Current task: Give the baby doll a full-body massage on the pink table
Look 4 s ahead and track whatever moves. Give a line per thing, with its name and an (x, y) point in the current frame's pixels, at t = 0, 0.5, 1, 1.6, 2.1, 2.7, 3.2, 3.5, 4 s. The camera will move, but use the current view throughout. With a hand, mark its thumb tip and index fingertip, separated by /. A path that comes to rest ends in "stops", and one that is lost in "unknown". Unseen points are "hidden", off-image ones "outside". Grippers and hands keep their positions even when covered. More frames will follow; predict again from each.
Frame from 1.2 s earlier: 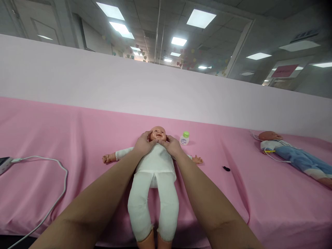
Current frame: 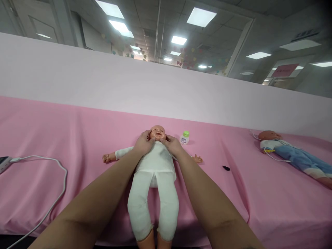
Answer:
left hand: (154, 138)/(152, 131) (156, 138)/(152, 132) (155, 139)/(151, 131) (156, 138)/(152, 132) (153, 137)/(151, 132) (157, 139)/(151, 132) (152, 136)/(151, 132) (150, 134)/(152, 132) (152, 130)/(154, 132)
right hand: (160, 139)/(160, 137) (159, 140)/(161, 135) (160, 140)/(161, 136) (159, 139)/(160, 136) (161, 138)/(160, 136) (158, 140)/(162, 137) (164, 135)/(161, 138) (166, 135)/(162, 140) (171, 136)/(169, 136)

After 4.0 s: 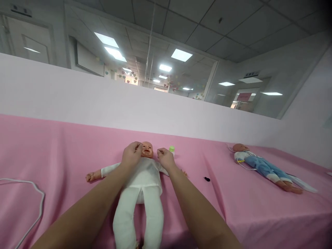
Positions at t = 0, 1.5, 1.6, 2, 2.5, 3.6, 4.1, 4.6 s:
right hand: (159, 151)/(157, 152) (168, 152)/(170, 143) (169, 151)/(171, 143) (149, 157)/(148, 146) (131, 179)/(134, 157) (129, 192)/(129, 165) (132, 184)/(135, 158) (130, 193)/(130, 162)

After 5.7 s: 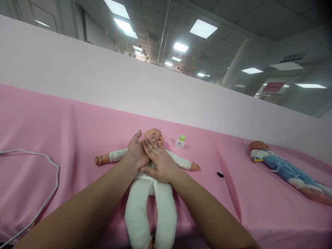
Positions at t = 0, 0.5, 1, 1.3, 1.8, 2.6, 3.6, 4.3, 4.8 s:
left hand: (141, 131)/(156, 133) (135, 129)/(148, 132) (152, 141)/(158, 142) (143, 184)/(151, 173) (142, 185)/(150, 175) (146, 163)/(146, 152) (143, 161)/(144, 152) (155, 170)/(159, 158) (145, 153)/(145, 147)

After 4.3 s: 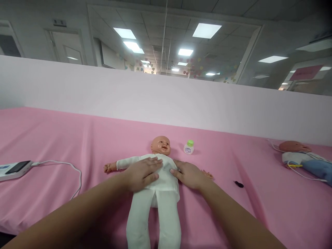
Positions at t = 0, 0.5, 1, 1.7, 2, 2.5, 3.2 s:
left hand: (159, 178)/(164, 165) (151, 160)/(152, 154) (150, 163)/(153, 155) (162, 181)/(169, 169) (157, 165)/(156, 154) (152, 163)/(155, 155) (133, 165)/(138, 156)
right hand: (171, 171)/(169, 164) (167, 179)/(160, 168) (165, 169)/(163, 157) (170, 170)/(168, 159) (172, 167)/(167, 159) (158, 190)/(150, 174) (190, 176)/(192, 173)

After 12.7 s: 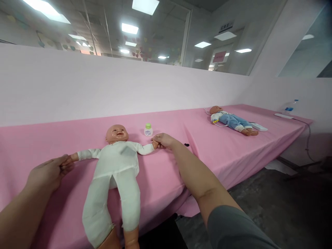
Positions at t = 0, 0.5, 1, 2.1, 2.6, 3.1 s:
right hand: (152, 140)/(152, 142) (163, 143)/(164, 141) (175, 147)/(174, 145) (152, 146)/(151, 147) (153, 138)/(152, 136) (149, 137)/(151, 133)

